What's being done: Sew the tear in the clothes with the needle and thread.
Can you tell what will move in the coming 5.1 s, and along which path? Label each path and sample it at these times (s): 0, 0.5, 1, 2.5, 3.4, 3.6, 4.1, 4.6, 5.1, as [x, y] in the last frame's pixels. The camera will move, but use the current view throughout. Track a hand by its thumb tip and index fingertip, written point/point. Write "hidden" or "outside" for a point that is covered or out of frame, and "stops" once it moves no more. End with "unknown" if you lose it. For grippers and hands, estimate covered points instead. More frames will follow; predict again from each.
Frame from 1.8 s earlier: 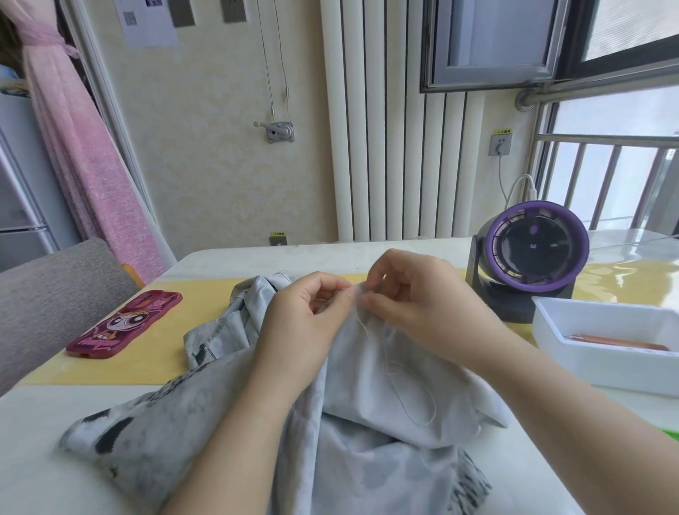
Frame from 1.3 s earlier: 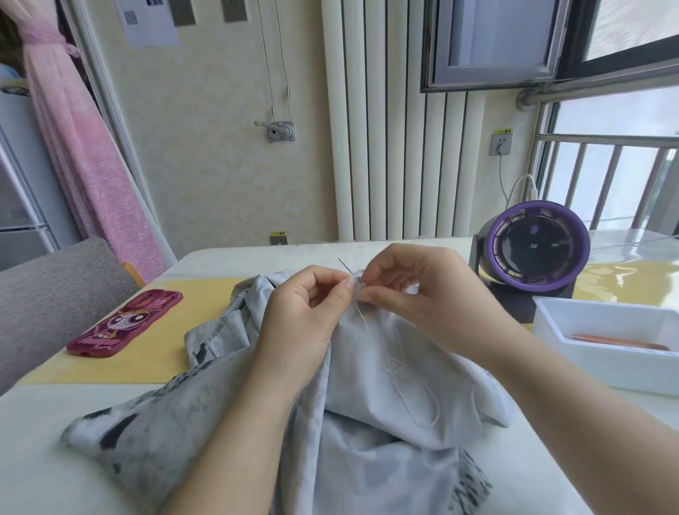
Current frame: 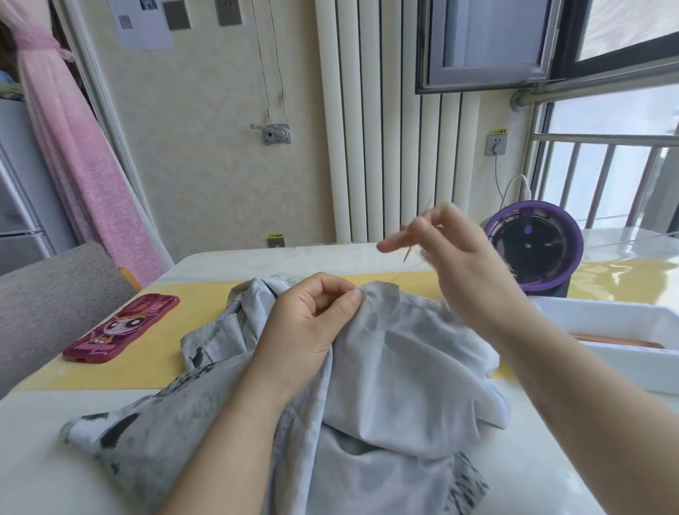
sewing needle with white thread: [412, 246] [425, 216] [403, 234] [378, 286] [360, 264] [343, 283] [414, 202] [368, 282] [376, 247]
left hand: [360, 291]/[363, 296] [357, 291]/[359, 295] [358, 289]/[359, 295] [350, 296]/[356, 295] [339, 284]/[354, 282] [344, 285]/[358, 282] [329, 288]/[331, 294] [339, 286]/[342, 287] [336, 293]/[339, 297]
right hand: [412, 217]/[414, 236] [420, 209]/[428, 218] [404, 237]/[408, 253] [388, 291]/[369, 300] [365, 257]/[357, 261] [343, 291]/[339, 286] [396, 212]/[393, 223] [331, 303]/[344, 308] [371, 247]/[391, 261]

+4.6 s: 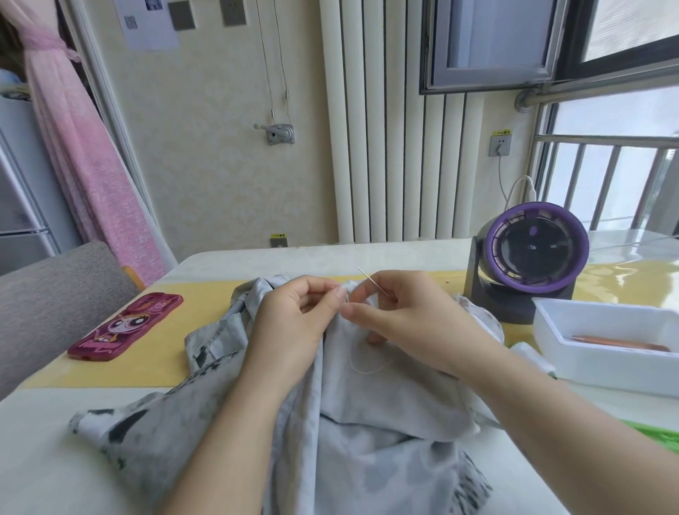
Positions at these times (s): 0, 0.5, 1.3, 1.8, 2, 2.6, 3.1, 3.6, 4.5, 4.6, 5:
grey patterned garment: [332, 398] [331, 400] [332, 401] [335, 401] [334, 398] [337, 399] [339, 403] [340, 396] [318, 428] [315, 442] [309, 403]
sewing needle with white thread: [373, 282] [381, 248] [405, 257] [398, 275] [416, 258] [392, 282] [405, 256] [411, 247] [391, 262] [382, 252] hidden
left hand: [344, 287]/[346, 287] [340, 293]/[343, 297] [345, 291]/[348, 296] [364, 295]/[372, 297] [352, 289]/[361, 295] [362, 304]/[371, 307] [361, 313]/[350, 317] [370, 302]/[359, 307] [354, 376]/[312, 389] [341, 379]/[293, 406] [261, 280]/[231, 323]
right hand: [336, 303]/[349, 309] [377, 248]/[397, 261] [376, 274]/[372, 261] [373, 296]/[372, 299] [393, 280]/[400, 290] [380, 297]/[374, 297] [382, 286]/[387, 295] [388, 271]/[395, 284] [375, 278]/[377, 290] [367, 273]/[370, 285] [392, 154]/[391, 166]

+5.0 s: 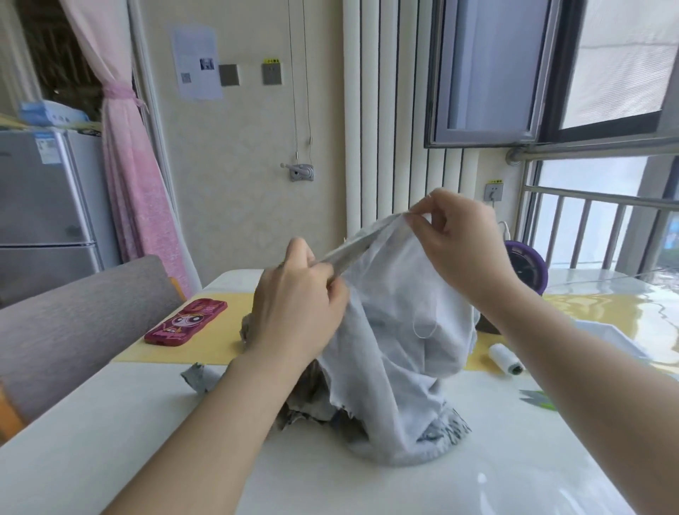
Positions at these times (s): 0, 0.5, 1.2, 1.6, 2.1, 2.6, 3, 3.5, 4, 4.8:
grey patterned garment: [361, 345] [358, 402] [353, 342] [341, 391] [343, 394] [349, 394] [368, 401] [367, 384] [363, 388] [361, 387]
sewing needle with white thread: hidden hidden hidden hidden hidden hidden hidden [424, 279] [394, 318] [396, 319]
left hand: [334, 274]/[318, 296] [363, 374]/[345, 400] [294, 215]/[294, 227] [308, 356]/[307, 359] [308, 364]/[300, 370] [333, 322]/[343, 286] [403, 319]/[407, 323] [392, 310]/[397, 318] [388, 313]/[393, 321] [393, 311]/[393, 320]
right hand: [412, 207]/[412, 214] [421, 314]/[422, 319] [439, 232]/[437, 240] [424, 328]/[417, 335] [425, 330]/[421, 336] [417, 323]/[416, 330] [418, 315]/[422, 323] [413, 284]/[408, 288] [409, 320]/[405, 340] [411, 317]/[405, 338]

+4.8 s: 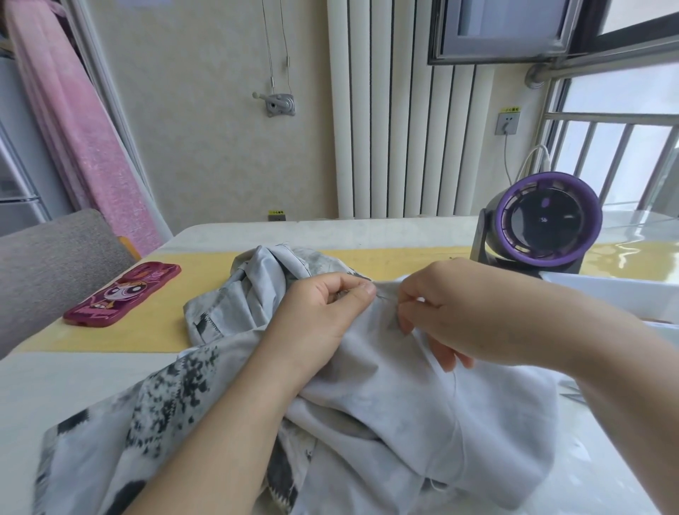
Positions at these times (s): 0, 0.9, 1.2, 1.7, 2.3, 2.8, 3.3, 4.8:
grey patterned garment: [334, 398] [338, 398] [325, 388] [335, 389] [336, 386] stops
sewing needle with white thread: [387, 296] [381, 279] [355, 270] [356, 257] [413, 212] [409, 219] [435, 187] [381, 278]
left hand: [383, 282]/[382, 295] [371, 273]/[379, 276] [350, 266]/[363, 268] [358, 263]/[369, 263] [377, 265]/[388, 267] [370, 270]/[381, 268] [377, 271]/[380, 272] [379, 280]/[383, 288]
right hand: [410, 293]/[400, 324] [395, 285]/[393, 310] [362, 271]/[363, 279] [361, 284]/[370, 260] [395, 206]/[388, 227] [407, 218]/[412, 241] [432, 191]/[421, 213] [407, 273]/[385, 292]

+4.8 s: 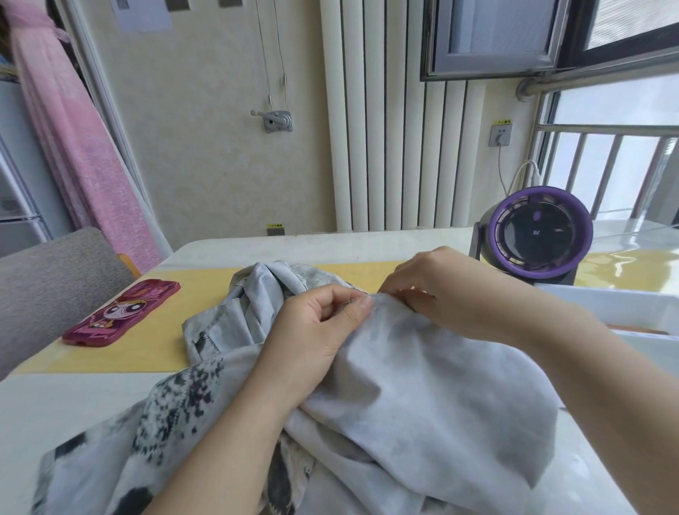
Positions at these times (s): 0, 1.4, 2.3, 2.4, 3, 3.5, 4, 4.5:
sewing needle with white thread: [377, 294] [411, 195] [410, 226] [399, 273] [379, 261] [412, 263] [389, 286] [366, 309]
left hand: [374, 297]/[378, 305] [351, 291]/[359, 298] [351, 297]/[353, 304] [352, 294]/[354, 302] [356, 292]/[360, 297] [357, 292]/[362, 297] [355, 298]/[358, 301] [354, 296]/[357, 299]
right hand: [402, 289]/[380, 308] [395, 205]/[402, 213] [383, 250]/[386, 262] [368, 309]/[380, 322] [355, 261]/[374, 267] [391, 293]/[413, 300] [408, 247]/[377, 259] [378, 301]/[382, 327]

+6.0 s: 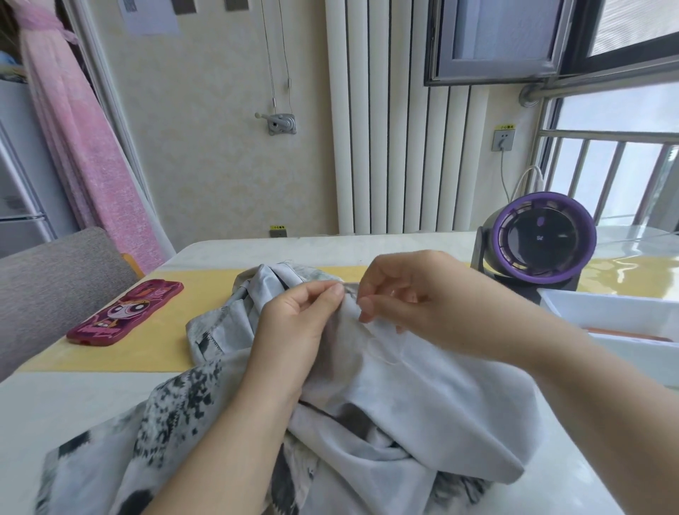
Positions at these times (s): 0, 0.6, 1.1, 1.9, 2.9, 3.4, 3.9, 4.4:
sewing needle with white thread: [353, 302] [367, 269] [429, 211] [421, 235] [386, 295] [382, 306] [383, 305] [374, 297]
left hand: [342, 285]/[349, 284] [372, 286]/[377, 286] [367, 293]/[379, 292] [369, 296]/[379, 300] [381, 312]/[383, 310] [380, 313]/[381, 310] [378, 311]/[381, 310] [374, 309]/[383, 304]
right hand: [359, 298]/[360, 307] [363, 263]/[370, 292] [416, 211]/[408, 232] [416, 228]/[419, 247] [402, 289]/[388, 302] [405, 294]/[375, 307] [410, 296]/[379, 316] [394, 293]/[364, 304]

